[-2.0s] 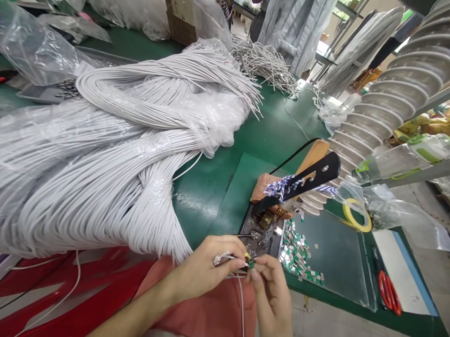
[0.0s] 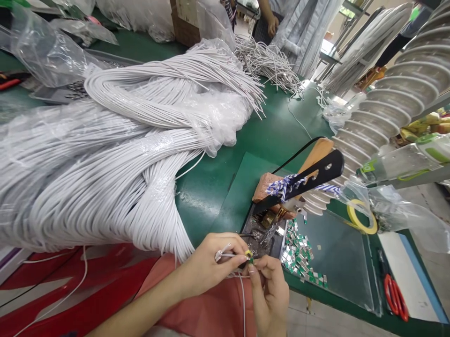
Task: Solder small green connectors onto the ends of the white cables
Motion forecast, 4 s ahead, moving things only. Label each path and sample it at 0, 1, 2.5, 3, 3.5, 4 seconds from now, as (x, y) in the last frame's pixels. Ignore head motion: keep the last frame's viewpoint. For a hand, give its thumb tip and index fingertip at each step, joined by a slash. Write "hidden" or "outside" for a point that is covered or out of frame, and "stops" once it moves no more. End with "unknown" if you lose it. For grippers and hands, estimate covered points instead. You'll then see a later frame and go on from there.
bunch of white cable ends: (224, 255) (229, 260) (229, 253) (232, 256) (231, 254) (231, 249)
small green connector: (251, 261) (253, 263) (255, 257) (255, 251) (254, 253) (257, 251)
left hand: (246, 257)/(244, 269) (246, 256)/(247, 270) (247, 251)/(247, 263) (248, 255)/(247, 269) (249, 252)/(244, 267) (252, 247)/(251, 264)
right hand: (253, 267)/(252, 271) (272, 268)/(266, 266) (259, 260)/(260, 259) (258, 259)/(256, 258) (269, 258)/(266, 266) (263, 258)/(261, 262)

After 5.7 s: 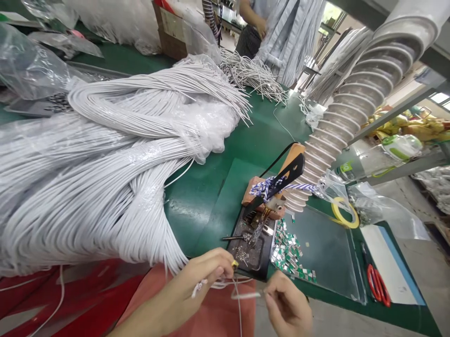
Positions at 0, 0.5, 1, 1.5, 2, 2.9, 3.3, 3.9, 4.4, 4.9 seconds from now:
bunch of white cable ends: (199, 287) (228, 313) (221, 304) (223, 270) (221, 266) (219, 265) (220, 265) (217, 259) (217, 259) (223, 258)
small green connector: hidden hidden hidden hidden hidden (289, 256) (288, 270) (242, 263) (241, 261) (244, 260)
left hand: (226, 268)/(227, 287) (255, 327)/outside (239, 305)/(230, 325) (242, 271)/(236, 284) (239, 270)/(241, 276) (241, 271)/(238, 281) (240, 270)/(240, 278) (238, 261)/(235, 273) (236, 259)/(235, 271) (238, 255)/(236, 268)
right hand: (268, 293)/(266, 304) (230, 321)/(225, 317) (246, 298)/(245, 304) (244, 273)/(241, 278) (243, 276)/(239, 288) (291, 260)/(291, 264) (292, 266)/(291, 270) (245, 268)/(245, 263) (244, 265)/(245, 260) (260, 261)/(255, 267)

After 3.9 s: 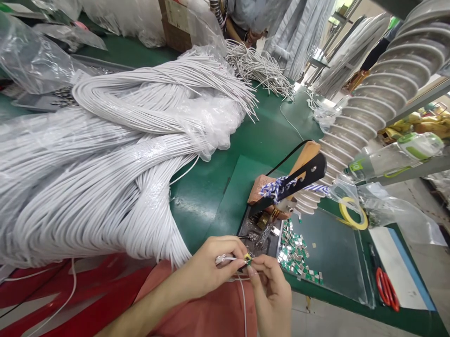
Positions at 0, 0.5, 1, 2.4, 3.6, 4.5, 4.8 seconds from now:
small green connector: (248, 262) (248, 261) (251, 260) (250, 260) (250, 255) (254, 254) (254, 254)
left hand: (245, 261)/(242, 273) (243, 259)/(242, 271) (245, 255)/(244, 268) (245, 254)/(244, 266) (245, 258)/(244, 272) (246, 251)/(246, 265) (246, 252)/(246, 267)
right hand: (252, 268)/(252, 263) (250, 265)/(252, 260) (267, 262)/(262, 268) (256, 260)/(257, 263) (260, 260)/(264, 268) (258, 262)/(256, 264) (257, 263)/(255, 267)

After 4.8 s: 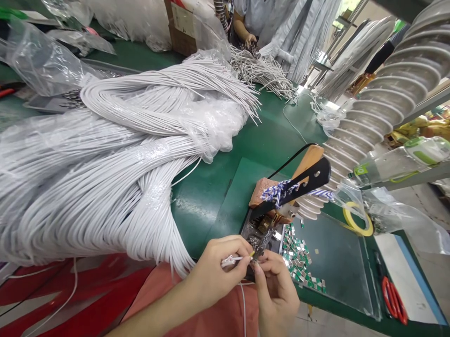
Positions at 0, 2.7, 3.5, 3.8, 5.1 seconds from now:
bunch of white cable ends: (231, 261) (231, 325) (230, 264) (230, 266) (229, 268)
right hand: (258, 269)/(256, 272) (239, 325)/(236, 331) (251, 278)/(247, 281) (251, 281)/(247, 284) (304, 271)/(303, 279)

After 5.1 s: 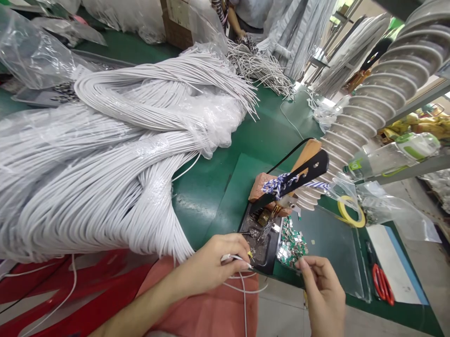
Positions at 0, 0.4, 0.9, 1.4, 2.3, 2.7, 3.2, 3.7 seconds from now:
small green connector: (298, 265) (251, 259) (250, 259) (251, 261) (255, 251) (252, 254) (252, 252) (253, 248)
left hand: (247, 264)/(248, 272) (245, 257)/(242, 267) (246, 257)/(243, 267) (242, 255)/(241, 266) (247, 249)/(247, 261) (245, 250)/(242, 263) (245, 250)/(244, 265) (249, 248)/(243, 262)
right hand: (301, 260)/(300, 267) (252, 265)/(253, 257) (251, 264)/(251, 259) (263, 262)/(258, 260) (260, 255)/(259, 261) (255, 257)/(254, 260) (256, 255)/(257, 256) (262, 256)/(260, 260)

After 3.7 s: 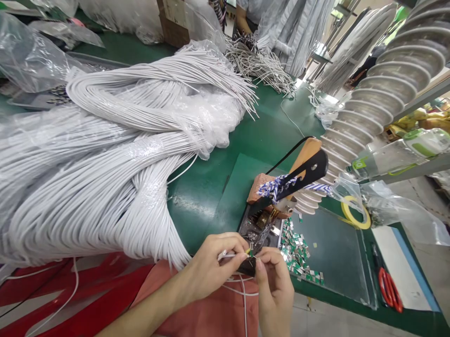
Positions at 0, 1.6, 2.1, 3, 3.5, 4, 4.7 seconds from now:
bunch of white cable ends: (226, 256) (223, 304) (222, 289) (221, 266) (224, 265) (221, 271) (220, 272)
left hand: (246, 253)/(240, 269) (246, 293)/(245, 311) (266, 336)/outside (243, 275)/(241, 282) (246, 272)/(243, 278) (243, 282)/(246, 288) (243, 275)/(242, 288)
right hand: (261, 262)/(258, 266) (255, 295)/(253, 304) unknown

